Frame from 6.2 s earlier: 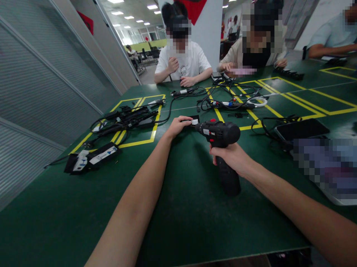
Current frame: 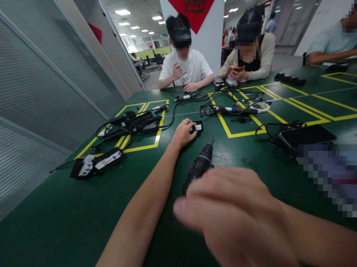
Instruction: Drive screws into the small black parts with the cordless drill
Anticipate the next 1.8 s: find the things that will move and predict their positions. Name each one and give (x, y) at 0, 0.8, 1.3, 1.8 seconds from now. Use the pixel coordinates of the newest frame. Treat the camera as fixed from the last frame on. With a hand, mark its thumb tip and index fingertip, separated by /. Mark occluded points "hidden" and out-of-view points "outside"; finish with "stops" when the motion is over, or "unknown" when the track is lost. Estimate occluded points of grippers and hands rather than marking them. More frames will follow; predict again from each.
left hand: (196, 131)/(197, 125) (195, 132)/(193, 125) (207, 133)/(207, 126) (195, 130)/(195, 121)
right hand: (203, 206)/(183, 214) (204, 133)/(199, 133) (206, 127)/(205, 120) (219, 126)/(212, 127)

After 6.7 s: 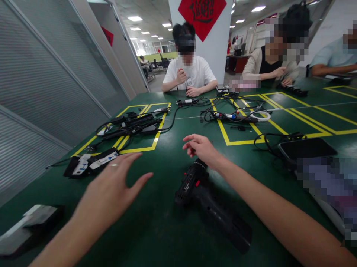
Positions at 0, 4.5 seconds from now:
right hand: (189, 144)/(184, 141) (212, 141)/(206, 140)

